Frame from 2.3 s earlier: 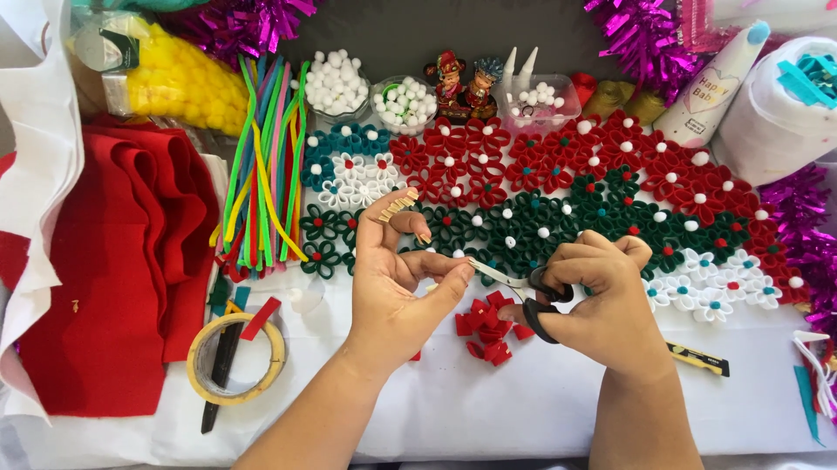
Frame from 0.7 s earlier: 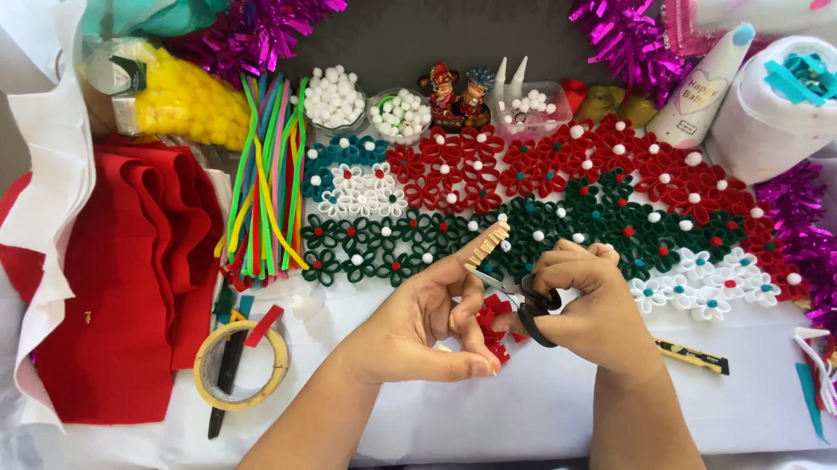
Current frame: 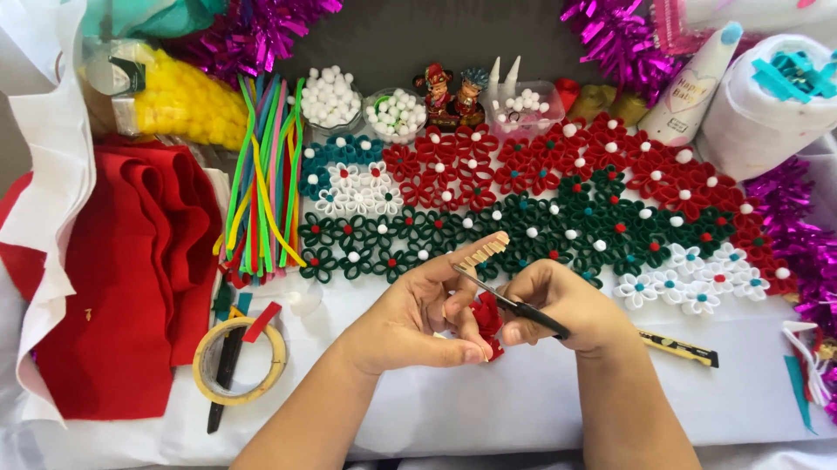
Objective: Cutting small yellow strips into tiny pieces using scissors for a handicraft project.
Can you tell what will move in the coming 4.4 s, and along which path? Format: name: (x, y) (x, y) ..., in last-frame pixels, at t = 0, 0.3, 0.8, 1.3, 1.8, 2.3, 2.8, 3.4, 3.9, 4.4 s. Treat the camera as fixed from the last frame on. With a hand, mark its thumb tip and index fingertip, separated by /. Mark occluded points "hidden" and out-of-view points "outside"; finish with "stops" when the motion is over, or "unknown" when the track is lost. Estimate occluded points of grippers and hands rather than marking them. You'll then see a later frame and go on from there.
black-handled scissors: (513, 305) (516, 308) (508, 271) (504, 272) (509, 271) (510, 273) (506, 278) (506, 276) (518, 273) (508, 285)
small yellow tape strip: (485, 359) (483, 366) (457, 249) (455, 249) (458, 249) (458, 251) (458, 256) (456, 252) hidden hidden
row of tiny yellow tape pieces: (483, 252) (484, 248) (382, 191) (378, 197) (374, 198) (374, 202) (379, 205) (381, 209) (439, 208) (478, 236)
left hand: (482, 354)/(497, 240) (481, 364)/(498, 237) (445, 258)/(385, 181) (448, 259)/(382, 185) (450, 259)/(380, 185) (450, 263)/(379, 188) (452, 266)/(387, 194) (453, 263)/(391, 198) (468, 340)/(445, 200) (473, 381)/(485, 226)
right hand: (503, 340)/(535, 333) (520, 347)/(542, 334) (483, 308)/(539, 293) (505, 293)/(531, 296) (507, 287)/(536, 291) (508, 295)/(529, 295) (504, 294)/(528, 298) (502, 294)/(519, 293) (499, 286)/(540, 296) (510, 304)/(538, 300)

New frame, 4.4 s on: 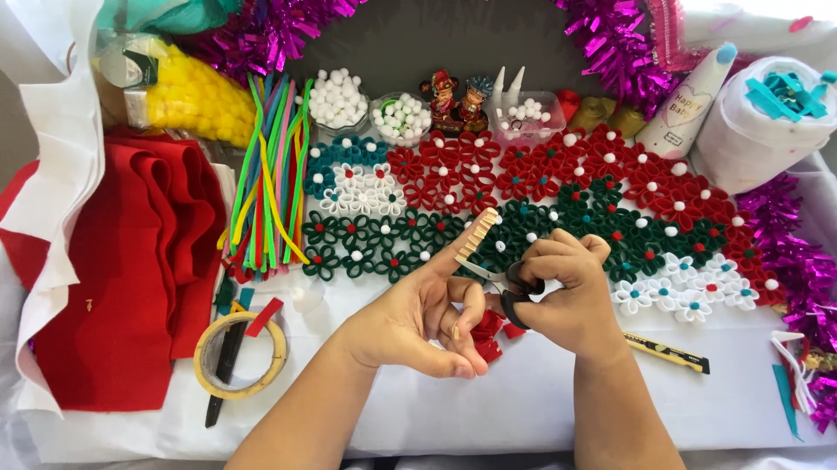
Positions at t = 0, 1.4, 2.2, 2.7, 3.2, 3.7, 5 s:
black-handled scissors: (505, 283) (538, 265) (526, 274) (513, 276) (491, 274) (494, 280) (499, 291)
small yellow tape strip: hidden (466, 246) (480, 271) (474, 268) (448, 248) (451, 252) (467, 348)
row of tiny yellow tape pieces: (479, 234) (394, 193) (424, 208) (415, 209) (392, 203) (397, 207) (472, 231)
left hand: (470, 373)/(485, 224) (456, 259)/(401, 177) (468, 277)/(438, 199) (465, 273)/(426, 201) (443, 255)/(403, 197) (447, 261)/(408, 202) (460, 347)/(479, 218)
right hand: (506, 302)/(534, 299) (498, 268)/(513, 245) (489, 274)/(499, 272) (477, 279)/(490, 275) (478, 294)/(508, 297) (482, 298)/(511, 304) (488, 315)/(531, 313)

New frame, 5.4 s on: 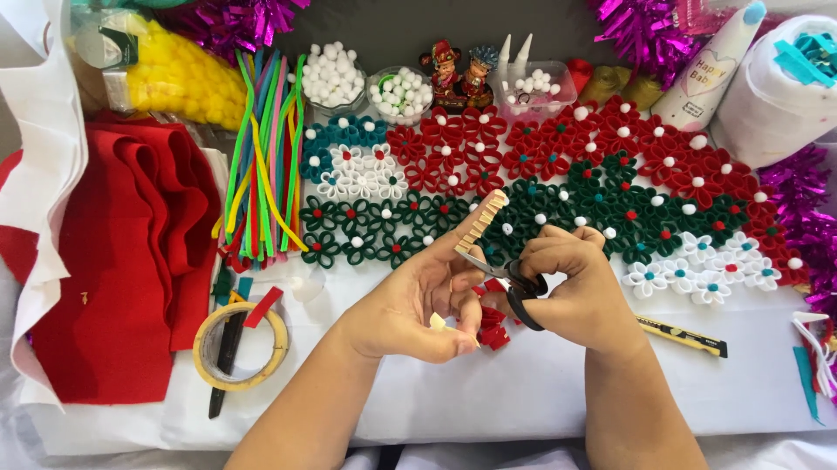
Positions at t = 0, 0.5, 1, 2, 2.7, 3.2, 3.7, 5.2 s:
black-handled scissors: (507, 278) (508, 288) (516, 296) (493, 262) (492, 263) (503, 271) (503, 276) (542, 295)
small yellow tape strip: (473, 345) (468, 345) (459, 300) (447, 234) (447, 234) hidden hidden hidden
row of tiny yellow tape pieces: (483, 221) (486, 228) (468, 209) (387, 178) (386, 179) (458, 202) (474, 220) (446, 197)
left hand: (473, 344)/(492, 208) (467, 345)/(499, 213) (465, 352)/(485, 197) (440, 241)/(391, 164) (439, 243)/(388, 167) (446, 329)/(463, 189) (447, 354)/(489, 206) (449, 330)/(454, 175)
right hand: (495, 308)/(545, 298) (494, 326)/(532, 322) (503, 346)/(532, 327) (473, 287)/(506, 286) (487, 278)/(515, 288) (481, 305)/(536, 292) (489, 303)/(537, 294) (532, 334)/(558, 310)

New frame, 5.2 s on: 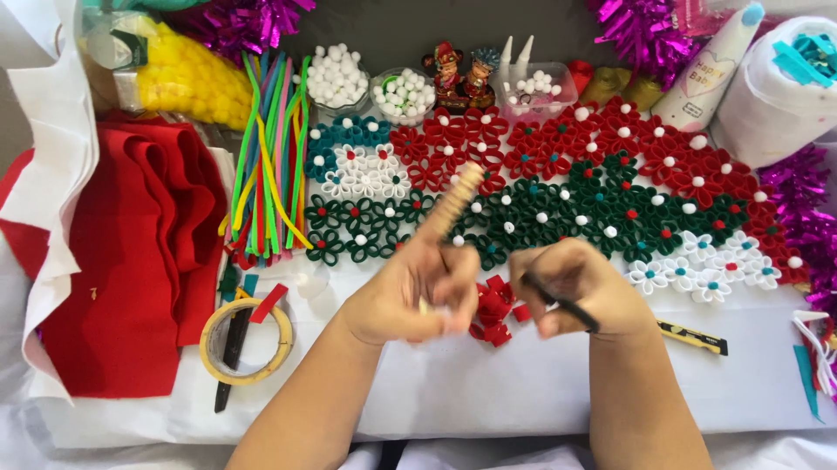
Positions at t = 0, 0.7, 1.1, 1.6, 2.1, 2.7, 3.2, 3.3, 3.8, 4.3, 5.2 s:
black-handled scissors: (549, 295) (504, 254) (508, 257) (507, 253) (515, 255) (513, 249) (514, 248) (514, 248) (519, 248) (510, 255) (508, 252)
row of tiny yellow tape pieces: (455, 198) (383, 177) (374, 178) (380, 181) (380, 184) (380, 183) (383, 185) (382, 185) (381, 187) (378, 191) (388, 192)
left hand: (459, 329)/(463, 177) (453, 236)/(382, 157) (448, 229)/(377, 157) (452, 234)/(384, 162) (461, 238)/(390, 164) (455, 235)/(387, 167) (457, 236)/(393, 169) (456, 236)/(392, 169) (458, 236)/(393, 174) (452, 232)/(391, 177) (459, 236)/(402, 182)
right hand: (540, 333)/(565, 309) (490, 282)/(513, 275) (494, 282)/(518, 279) (489, 275)/(517, 272) (504, 274)/(532, 279) (488, 267)/(524, 265) (494, 262)/(524, 265) (495, 263)/(526, 267) (501, 268)/(531, 274) (498, 271)/(530, 276) (498, 269)/(521, 272)

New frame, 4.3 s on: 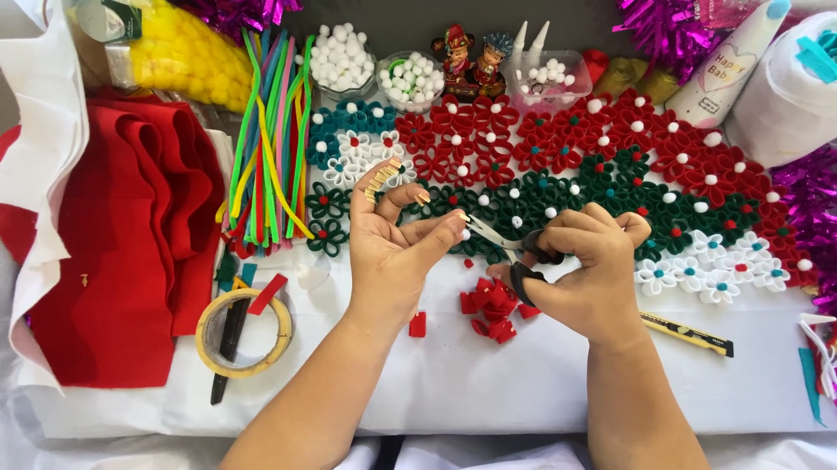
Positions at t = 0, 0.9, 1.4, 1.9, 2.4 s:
black-handled scissors: (515, 249) (514, 247) (526, 243) (544, 260) (543, 253)
small yellow tape strip: (463, 217) (467, 218) (475, 236) (467, 288) (479, 318)
row of tiny yellow tape pieces: (381, 179) (390, 181) (400, 163) (432, 166) (449, 174)
left hand: (456, 224)/(394, 165) (463, 228)/(405, 170) (468, 241)/(402, 143) (468, 289)/(430, 143) (477, 319)/(450, 153)
right hand: (502, 265)/(535, 272) (503, 264)/(527, 267) (514, 267)/(569, 274) (505, 288)/(569, 285) (502, 278)/(574, 275)

